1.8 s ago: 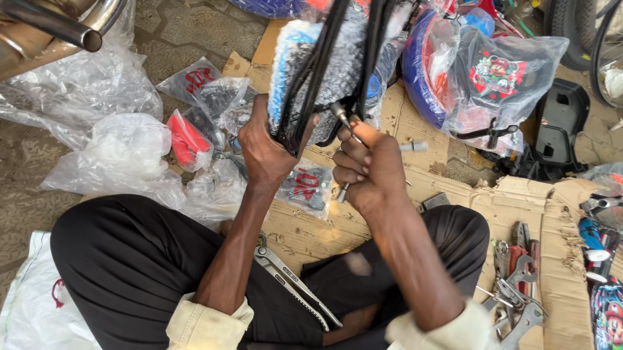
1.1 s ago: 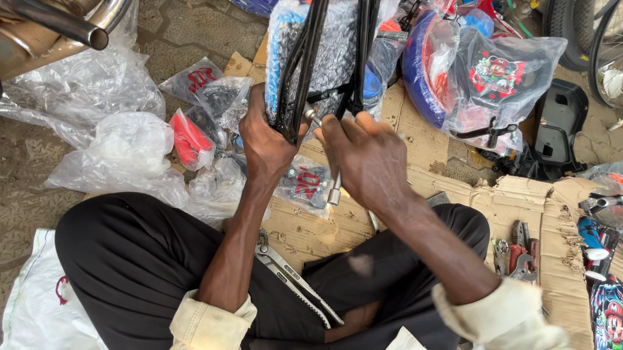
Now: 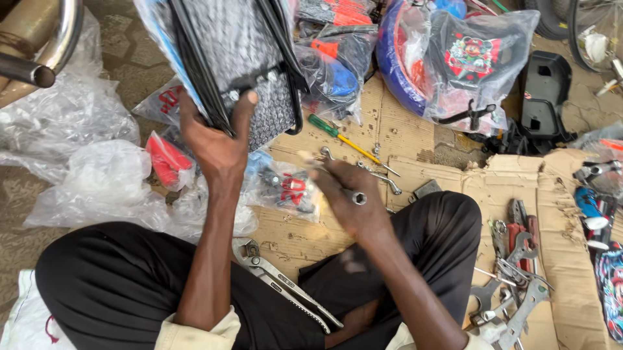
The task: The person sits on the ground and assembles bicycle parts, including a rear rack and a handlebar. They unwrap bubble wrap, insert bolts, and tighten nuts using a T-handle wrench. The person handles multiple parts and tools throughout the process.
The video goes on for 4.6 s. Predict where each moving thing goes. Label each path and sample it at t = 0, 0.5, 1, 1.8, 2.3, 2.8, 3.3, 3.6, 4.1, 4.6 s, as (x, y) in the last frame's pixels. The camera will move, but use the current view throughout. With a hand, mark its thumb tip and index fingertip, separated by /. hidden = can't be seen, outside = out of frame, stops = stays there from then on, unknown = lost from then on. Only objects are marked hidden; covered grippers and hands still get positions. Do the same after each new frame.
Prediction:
black rack with blue bubble-wrapped seat: (236, 63) (288, 114) (578, 190) hidden hidden hidden hidden hidden hidden hidden
steel T-handle socket wrench: (336, 183) (339, 170) (342, 159) stops
orange and black bubble-wrapped seat: (336, 12) (336, 12) (336, 12) (336, 12) (336, 12) outside outside (314, 46) (308, 16) (250, 108)
plastic-wrapped handlebar: hidden hidden hidden (345, 30) (345, 30) (313, 13) (336, 0) (286, 68) (305, 50) (305, 50)
blue plastic-wrapped mudguard: hidden hidden (216, 2) (216, 2) (216, 2) (216, 2) (216, 2) outside outside outside
left hand: (257, 98)/(209, 79) (251, 107)/(257, 94) (254, 126)/(255, 121) (233, 130)/(232, 129) (237, 131)/(236, 132) (236, 127)/(236, 127) (244, 116)/(246, 119) (232, 100)/(243, 102) (241, 97)/(252, 102) (226, 109)/(228, 104)
right hand: (313, 180)/(320, 176) (312, 228)/(333, 166) (548, 282)/(544, 263) (564, 264)/(577, 248) (373, 52)/(380, 29) (313, 11)/outside outside (322, 107)/(325, 66) (316, 49)/(336, 20) (374, 11)/(382, 3)

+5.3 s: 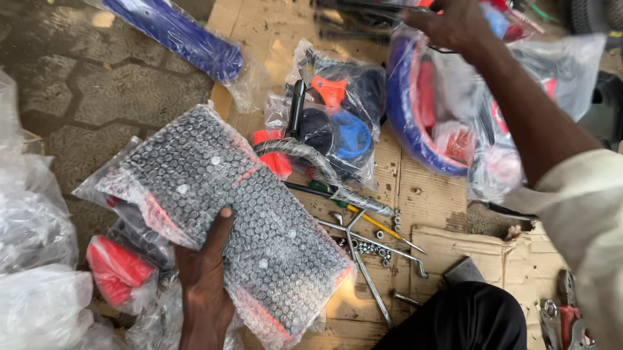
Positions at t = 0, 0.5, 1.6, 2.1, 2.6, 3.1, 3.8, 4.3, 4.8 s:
orange and black bubble-wrapped seat: (229, 219) (261, 250) (276, 317) (285, 314) (287, 320) (285, 324) (287, 318) (290, 316) (293, 306)
black metal rack frame: (385, 17) hidden (268, 190) stops
small white plastic bag: (458, 83) (505, 66) (377, 223) stops
bagged black saddle with cartoon print: (531, 102) (565, 116) (547, 148) stops
left hand: (234, 214)/(203, 200) (229, 233)/(217, 195) (277, 289)/(261, 244) (282, 287)/(273, 245) (274, 285)/(274, 243) (278, 285)/(275, 243) (278, 283)/(270, 237) (266, 264)/(271, 228) (258, 249)/(269, 227)
right hand: (412, 17)/(429, 5) outside (306, 272)/(315, 256) (329, 235)/(335, 227) (305, 260)/(312, 248) (316, 267)/(320, 250) (310, 255)/(312, 239) (288, 270)/(283, 246) (291, 253)/(284, 246)

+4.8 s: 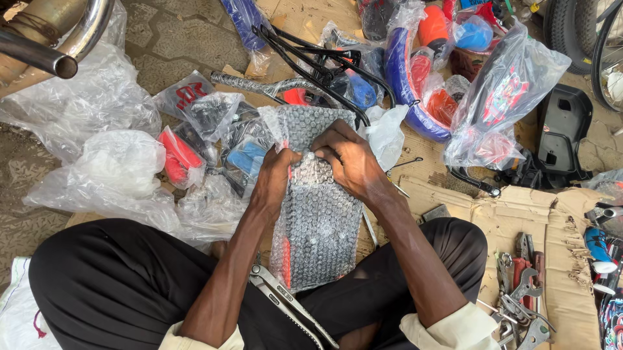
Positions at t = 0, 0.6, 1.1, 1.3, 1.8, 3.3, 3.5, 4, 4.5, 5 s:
orange and black bubble-wrapped seat: (316, 196) (319, 194) (318, 191) (317, 191) (319, 191) (291, 153) (249, 136) (247, 140) (219, 100) (225, 96)
black metal rack frame: (326, 70) (326, 70) (326, 70) (326, 70) (326, 70) (326, 70) (355, 64) (347, 109) stops
small white plastic bag: (386, 136) (386, 136) (386, 136) (386, 136) (386, 136) (380, 135) (412, 128) (413, 200) (359, 216) (253, 226)
left hand: (294, 154)/(299, 151) (313, 160)/(312, 144) (311, 166)/(316, 143) (312, 165)/(316, 138) (313, 168)/(317, 139) (262, 113)/(253, 105) (202, 95)/(218, 81) (209, 99)/(215, 89) (119, 80)/(148, 35) (177, 84)/(134, 86)
right hand: (321, 154)/(317, 147) (325, 177)/(321, 171) (317, 160)/(316, 152) (319, 158)/(322, 148) (324, 158)/(324, 144) (379, 156)/(384, 146) (437, 122)/(441, 119) (454, 160)/(467, 158) (366, 215)/(361, 215) (190, 253)/(190, 237)

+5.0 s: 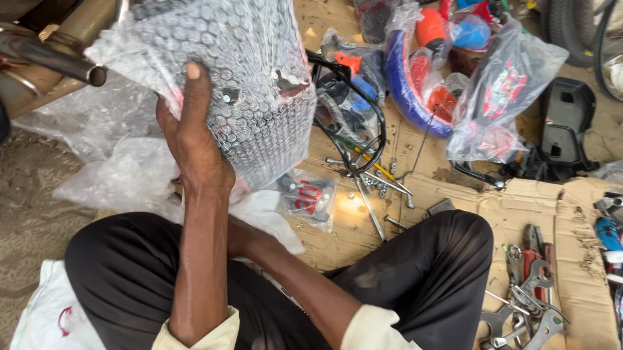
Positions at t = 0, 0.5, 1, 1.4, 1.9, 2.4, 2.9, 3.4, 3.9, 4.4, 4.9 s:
orange and black bubble-wrapped seat: (238, 92) (226, 97) (224, 94) (230, 101) (219, 98) (237, 92) (285, 87) (313, 78) (322, 60) (314, 63) (319, 66)
black metal rack frame: (341, 102) (341, 102) (341, 102) (341, 102) (333, 98) (362, 94) (484, 185) (392, 116) (349, 99) (331, 78) (342, 92)
small white plastic bag: (265, 219) (252, 222) (266, 220) (231, 258) (230, 235) stops
left hand: (200, 80)/(159, 89) (192, 71)/(163, 84) (197, 74)/(152, 112) (203, 74)/(160, 106) (166, 72)/(167, 77) (180, 63)/(150, 68) (256, 41)/(246, 33) (291, 26)/(285, 26) (285, 10)/(311, 19) outside (327, 26)/outside
right hand: (207, 246)/(206, 232) (245, 242)/(221, 229) (284, 222)/(285, 202) (230, 257)/(213, 254) (355, 172)/(358, 173) (411, 127)/(423, 116) (477, 96)/(462, 77) (368, 11)/(361, 12) outside outside outside

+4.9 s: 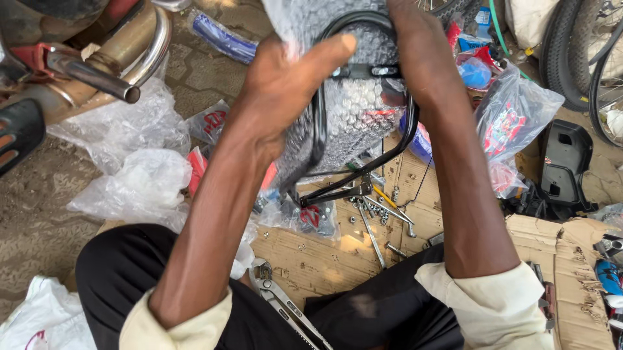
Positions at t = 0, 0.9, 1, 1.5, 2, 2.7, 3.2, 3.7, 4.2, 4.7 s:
orange and black bubble-wrapped seat: (336, 87) (324, 110) (306, 132) (321, 145) (333, 151) stops
black metal rack frame: (355, 112) (350, 131) (323, 161) (334, 178) (348, 183) (341, 185) stops
small steel nut: hidden hidden hidden (386, 184) (399, 163) (370, 146) (373, 160) (372, 152) stops
left hand: (347, 53)/(323, 30) (368, 93)/(326, 52) (352, 110)/(314, 90) (356, 146)/(326, 125) (369, 160)/(340, 135) (375, 157)/(341, 139) (373, 159)/(342, 141) (376, 163)/(341, 143) (377, 161)/(344, 147) (372, 164)/(343, 149)
right hand: outside/(377, 18) (418, 40)/(392, 40) (387, 90)/(367, 89) (388, 179)/(382, 182) (393, 165)/(394, 157) (372, 152)/(372, 144) (376, 149)/(366, 170) (370, 159)/(373, 152) (369, 158)/(373, 147) (371, 156)/(374, 154)

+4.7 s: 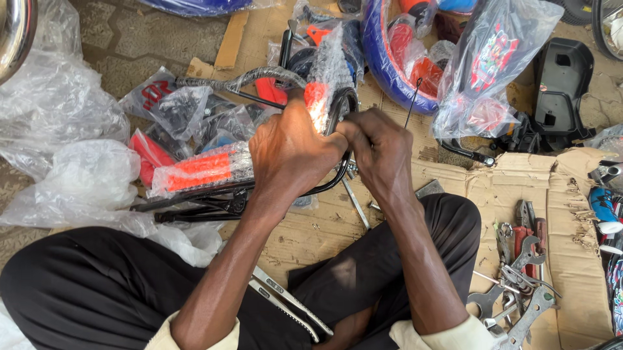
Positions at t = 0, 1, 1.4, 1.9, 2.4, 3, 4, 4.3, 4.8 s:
orange and black bubble-wrapped seat: (290, 128) (292, 129) (288, 127) (290, 129) (294, 127) (249, 107) (248, 111) (254, 112) (258, 113)
black metal rack frame: (299, 170) (303, 171) (297, 170) (300, 171) (301, 170) (273, 133) (274, 131) (278, 130) (284, 130)
small steel nut: (340, 122) (343, 119) (338, 117) (340, 124) (314, 105) (265, 70) (268, 72) (276, 74) (283, 74)
left hand: (342, 135)/(307, 118) (342, 136)/(307, 118) (341, 128)/(308, 119) (341, 136)/(306, 117) (343, 129)/(311, 121) (255, 95)/(244, 80) (258, 101)/(255, 80) (267, 102)/(257, 74) (275, 98)/(264, 71)
right hand: (342, 123)/(346, 120) (343, 127)/(345, 112) (340, 124)/(343, 114) (352, 150)/(348, 126) (344, 120)/(347, 113) (362, 210)/(354, 204) (315, 103)/(315, 82) (320, 101)/(319, 84) (320, 104)/(319, 85)

